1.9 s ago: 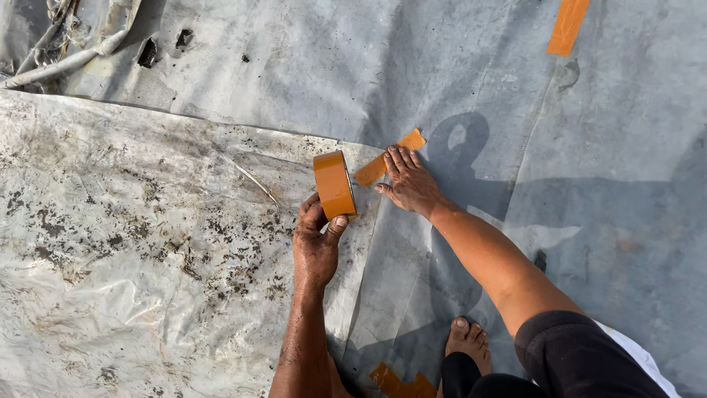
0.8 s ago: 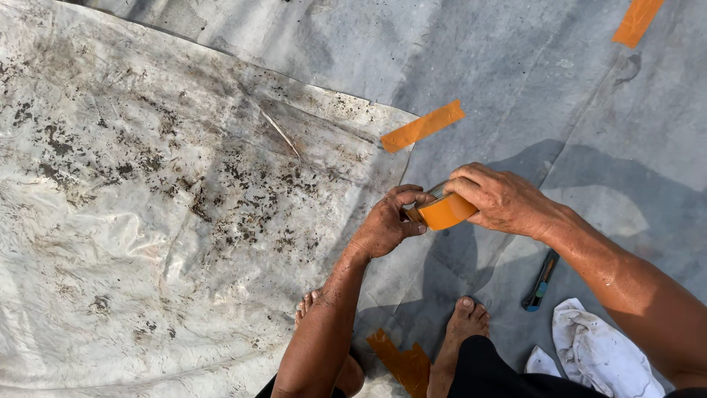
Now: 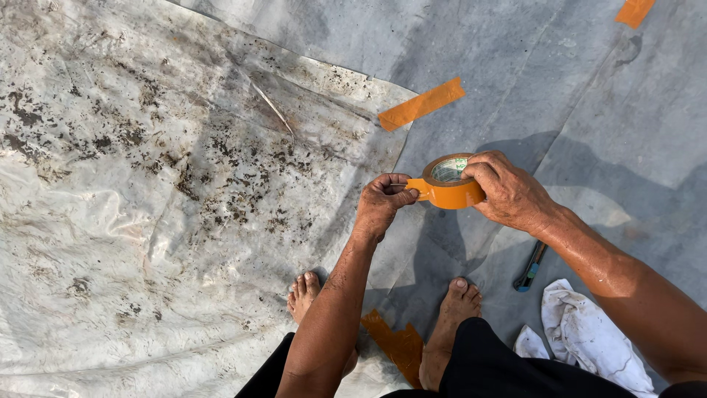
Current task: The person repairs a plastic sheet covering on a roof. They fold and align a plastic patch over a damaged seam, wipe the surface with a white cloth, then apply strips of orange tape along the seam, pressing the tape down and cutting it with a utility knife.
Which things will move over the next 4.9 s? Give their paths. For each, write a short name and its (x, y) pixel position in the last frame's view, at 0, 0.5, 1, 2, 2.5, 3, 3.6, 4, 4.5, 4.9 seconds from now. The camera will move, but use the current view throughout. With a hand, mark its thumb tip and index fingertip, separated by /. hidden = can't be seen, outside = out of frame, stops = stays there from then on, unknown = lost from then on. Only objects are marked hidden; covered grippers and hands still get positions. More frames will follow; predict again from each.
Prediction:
roll of orange tape: (453, 182) (442, 176) (437, 176) (441, 153) (449, 156) (446, 156) (443, 155) (443, 156) (444, 155) (440, 149)
left hand: (414, 193)/(409, 182) (403, 190)/(399, 178) (396, 182)/(391, 171) (378, 146)/(373, 148) (381, 133)/(374, 130) (379, 128)/(359, 105) (382, 131)/(371, 99) (393, 161)/(381, 107) (401, 168)/(382, 115) (420, 182)/(405, 121)
right hand: (475, 199)/(468, 175) (461, 194)/(454, 168) (459, 194)/(451, 168) (433, 169)/(443, 150) (437, 149)/(456, 151) (433, 148)/(453, 150) (427, 147)/(447, 151) (427, 149)/(447, 153) (428, 148)/(448, 150) (427, 145)/(444, 145)

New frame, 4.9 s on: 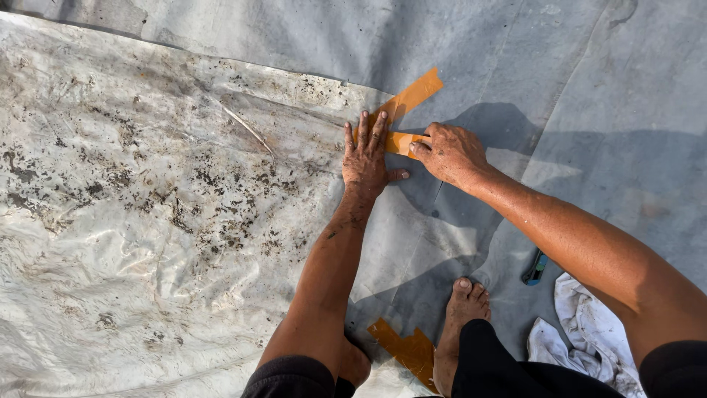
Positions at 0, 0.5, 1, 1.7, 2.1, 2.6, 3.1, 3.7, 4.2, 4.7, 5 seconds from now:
roll of orange tape: (422, 147) (425, 148) (427, 147) (439, 154) (454, 150) (459, 152) (463, 150) (458, 157) (444, 246) (401, 254) (369, 217)
black and teal utility knife: (536, 266) (536, 266) (536, 266) (536, 266) (536, 266) (528, 238) (395, 125) (382, 123) (394, 129) (418, 131) (576, 226)
left hand: (410, 179)/(386, 118) (424, 177)/(389, 130) (413, 159)/(391, 149) (429, 152)/(409, 145) (436, 147)/(421, 142) (462, 151)/(429, 138) (469, 148)/(432, 137) (459, 153)/(433, 135) (450, 266)/(438, 213) (409, 271)/(392, 226) (377, 233)/(356, 192)
right hand: (407, 146)/(427, 141) (408, 148)/(425, 142) (420, 139)/(436, 147) (544, 202)/(571, 173) (543, 235)/(570, 220) (543, 222)/(574, 210) (457, 94)/(438, 103) (437, 105)/(444, 106) (398, 133)/(427, 101) (422, 136)/(445, 107) (569, 214)/(587, 211)

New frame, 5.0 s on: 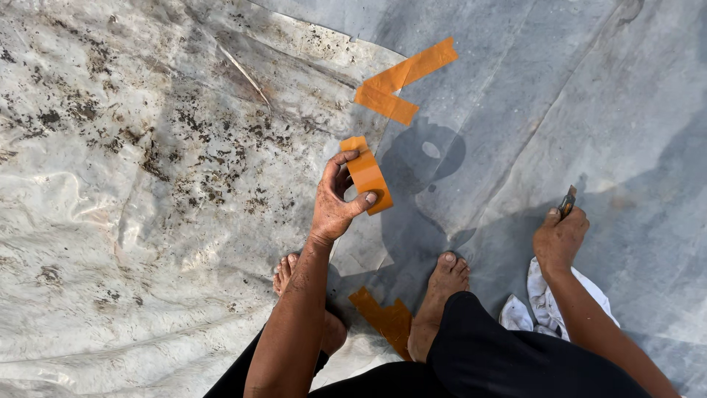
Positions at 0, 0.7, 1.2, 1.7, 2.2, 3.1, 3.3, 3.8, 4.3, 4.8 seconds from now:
roll of orange tape: (368, 181) (359, 172) (392, 197) (427, 237) (454, 259) (437, 254) (423, 248) (409, 220) (407, 216) (410, 213)
black and teal utility knife: (566, 207) (551, 231) stops
left hand: (376, 197)/(356, 155) (365, 187)/(341, 142) (400, 218)/(385, 170) (428, 268)/(438, 217) (454, 283)/(444, 237) (447, 262)/(422, 228) (435, 254)/(410, 226) (421, 220)/(400, 205) (421, 214)/(397, 204) (421, 214)/(401, 202)
right hand: (551, 202)/(566, 201) (384, 283)/(370, 236) (475, 111)/(487, 90) (438, 209)/(432, 195) (472, 234)/(475, 232) (451, 212)/(457, 208) (466, 154)/(475, 153) (459, 104)/(469, 103) (453, 115)/(465, 82) (424, 202)/(416, 162)

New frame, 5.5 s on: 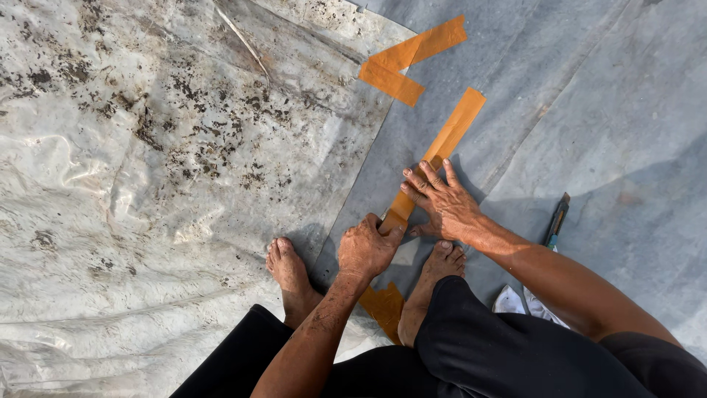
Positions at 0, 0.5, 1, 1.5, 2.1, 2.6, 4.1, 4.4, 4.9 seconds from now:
roll of orange tape: (389, 227) (372, 248) (362, 271) (352, 279) (338, 308) (339, 307) (341, 327) (332, 329) (273, 265)
black and teal utility knife: (556, 224) (556, 224) (556, 224) (556, 224) (556, 224) (556, 224) (371, 280) (379, 284) (342, 265)
left hand: (400, 227)/(380, 233) (381, 246)/(363, 251) (368, 257)/(354, 266) (358, 274)/(347, 266) (343, 299)/(343, 297) (344, 294)/(351, 288) (351, 299)/(334, 289) (346, 304)/(334, 293) (284, 241)/(275, 225)
right hand: (410, 236)/(403, 186) (393, 265)/(387, 214) (382, 275)/(372, 230) (379, 269)/(367, 223) (367, 305)/(347, 267) (364, 286)/(345, 248) (385, 286)/(391, 284) (394, 285)/(397, 280) (345, 282)/(358, 263)

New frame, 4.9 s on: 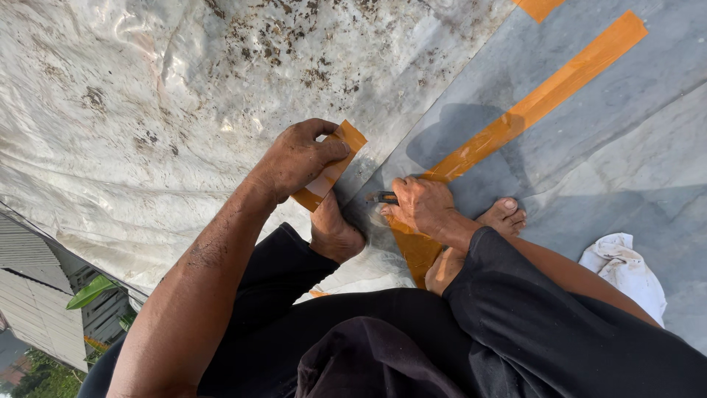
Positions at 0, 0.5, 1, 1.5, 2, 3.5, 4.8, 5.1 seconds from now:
roll of orange tape: (324, 177) (331, 158) (370, 155) (405, 142) (413, 125) (271, 145) (402, 76) (442, 21)
black and teal utility knife: (388, 198) (424, 157) (486, 159) (551, 108) hidden (671, 222) stops
left hand: (343, 153)/(333, 135) (347, 131)/(336, 112) (389, 127)/(381, 109) (420, 123)/(408, 95) (425, 108)/(413, 75) (262, 133)/(263, 109) (412, 93)/(407, 36) (461, 33)/outside
right hand: (387, 217)/(405, 201) (421, 179)/(446, 162) (511, 133)/(507, 102) (564, 113)/(570, 76) (631, 166)/outside outside (467, 43)/(463, 55) outside

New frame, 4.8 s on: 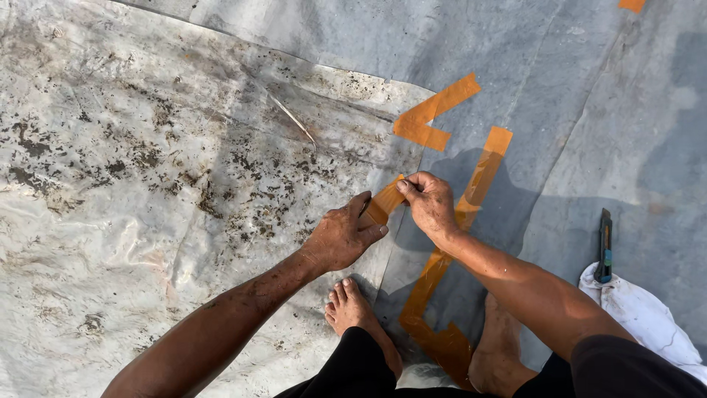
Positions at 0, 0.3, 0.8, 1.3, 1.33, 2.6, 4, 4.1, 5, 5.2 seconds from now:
roll of orange tape: (369, 217) (381, 175) (400, 145) (404, 131) (405, 130) (404, 124) (363, 150) (366, 141) (364, 135) (337, 132)
black and teal utility knife: (605, 245) (605, 245) (605, 245) (605, 245) (605, 245) (605, 245) (608, 224) (599, 225) (398, 135) (422, 153)
left hand: (382, 226)/(361, 191) (397, 179)/(375, 160) (412, 143)/(391, 135) (417, 131)/(397, 121) (417, 130)/(398, 121) (427, 117)/(403, 113) (388, 134)/(379, 142) (379, 134)/(370, 140) (387, 128)/(374, 130) (357, 128)/(351, 119)
right hand: (402, 180)/(403, 187) (474, 95)/(480, 100) (470, 58)/(476, 60) (484, 60)/(487, 64) (486, 60)/(488, 64) (398, 144)/(424, 86) (582, 236)/(628, 217) (581, 240)/(616, 222) (390, 149)/(400, 148) (413, 157)/(421, 151)

